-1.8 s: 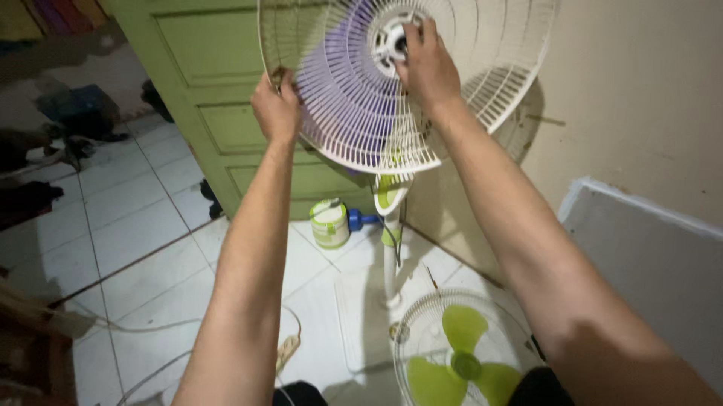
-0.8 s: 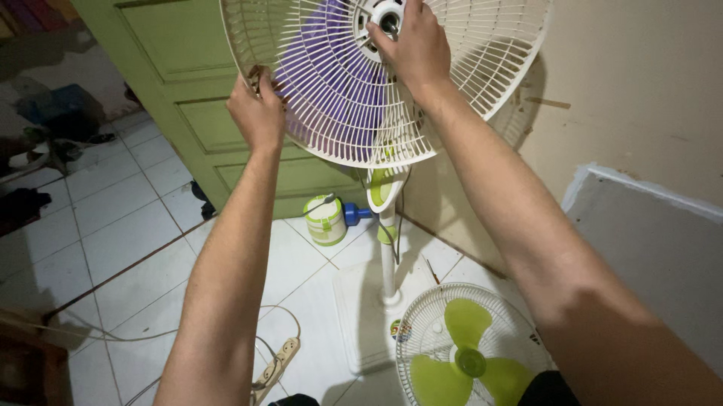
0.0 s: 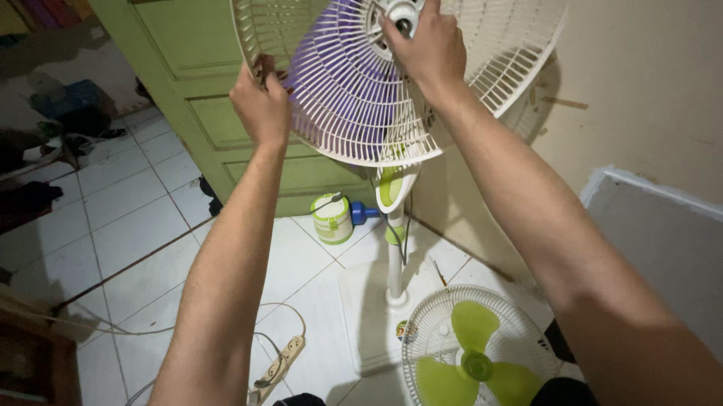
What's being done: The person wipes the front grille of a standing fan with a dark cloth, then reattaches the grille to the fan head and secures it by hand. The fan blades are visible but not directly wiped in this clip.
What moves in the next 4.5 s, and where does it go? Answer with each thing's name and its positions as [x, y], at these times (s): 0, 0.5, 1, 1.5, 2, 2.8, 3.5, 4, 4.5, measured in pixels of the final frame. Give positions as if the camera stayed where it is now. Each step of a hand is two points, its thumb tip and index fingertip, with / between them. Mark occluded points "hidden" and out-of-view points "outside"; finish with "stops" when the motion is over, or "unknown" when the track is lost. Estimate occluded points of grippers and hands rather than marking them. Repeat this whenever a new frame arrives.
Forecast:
white plastic lock nut ring: [402, 20] [402, 18] [404, 21] [407, 16] [408, 17] [410, 22] [512, 44] [576, 35] [569, 40]
right hand: [385, 24]/[415, 9] [395, 41]/outside [396, 49]/[407, 2] [405, 41]/[397, 18] [405, 43]/[416, 1] [393, 46]/outside [491, 38]/[506, 42] [556, 34]/[562, 36] [552, 36]/[557, 34]

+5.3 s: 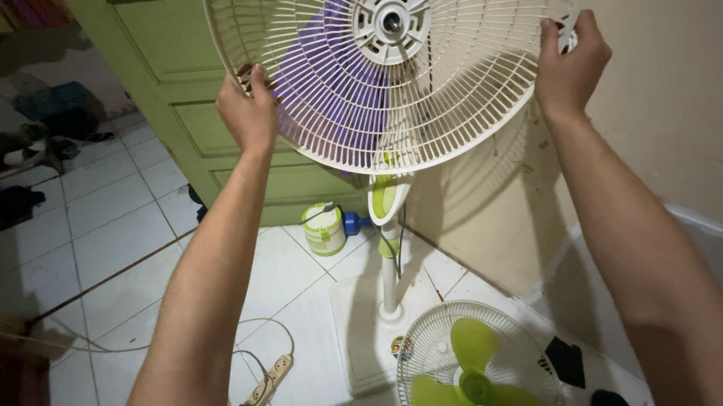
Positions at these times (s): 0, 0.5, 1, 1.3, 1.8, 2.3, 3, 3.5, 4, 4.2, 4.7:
white plastic lock nut ring: [567, 39] [568, 37] [570, 35] [570, 33] [566, 7] [410, 32] [395, 15] [395, 12] [442, 9] [424, 19] [392, 19]
left hand: [259, 73]/[260, 75] [291, 109]/[282, 110] [256, 63]/[255, 57] [266, 81]/[264, 79] [269, 91]/[267, 89] [271, 90]/[267, 87] [287, 97]/[281, 91] stops
right hand: [554, 25]/[562, 31] outside unknown

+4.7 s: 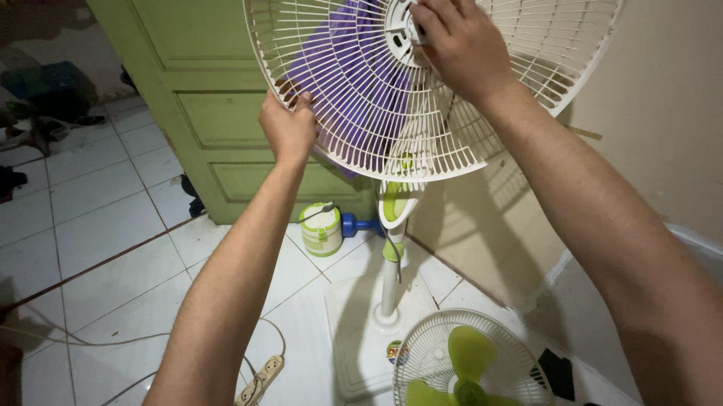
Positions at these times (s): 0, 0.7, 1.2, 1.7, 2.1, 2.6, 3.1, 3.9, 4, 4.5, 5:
right hand: [412, 52]/[420, 10] [415, 46]/[419, 9] [407, 44]/[434, 5] [413, 50]/[431, 11] [416, 48]/[414, 12] [418, 42]/[422, 13] [401, 26]/[436, 13] unknown

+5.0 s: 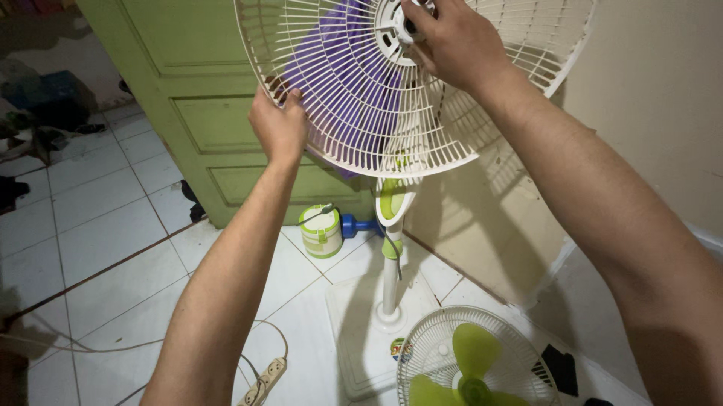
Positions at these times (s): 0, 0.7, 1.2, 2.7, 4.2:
right hand: [408, 49]/[407, 3] [393, 37]/outside [400, 35]/[420, 1] [392, 26]/outside [405, 50]/[436, 3]

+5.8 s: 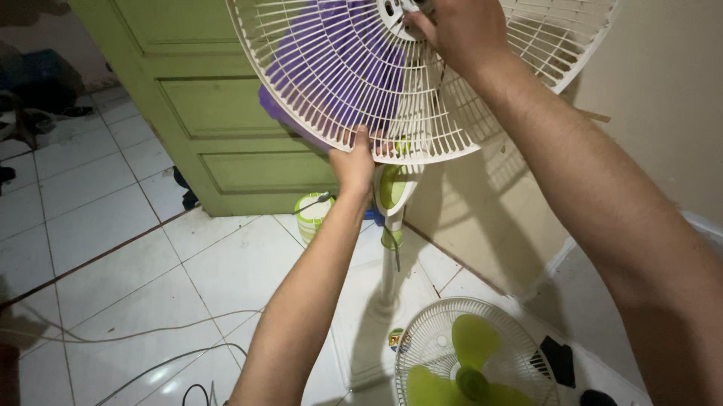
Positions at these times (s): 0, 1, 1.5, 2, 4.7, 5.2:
right hand: [411, 20]/[422, 2] [421, 26]/[430, 1] [416, 32]/outside [417, 27]/outside [413, 22]/outside [396, 15]/outside

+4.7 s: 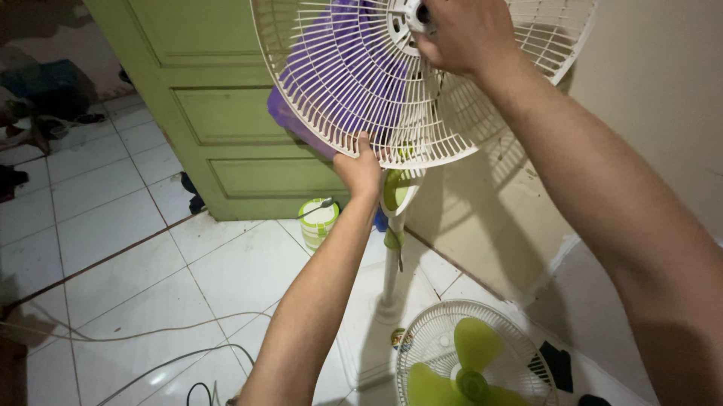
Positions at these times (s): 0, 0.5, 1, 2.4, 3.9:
right hand: [415, 34]/[434, 1] [398, 28]/outside [410, 33]/outside [412, 34]/[431, 2] [408, 36]/outside

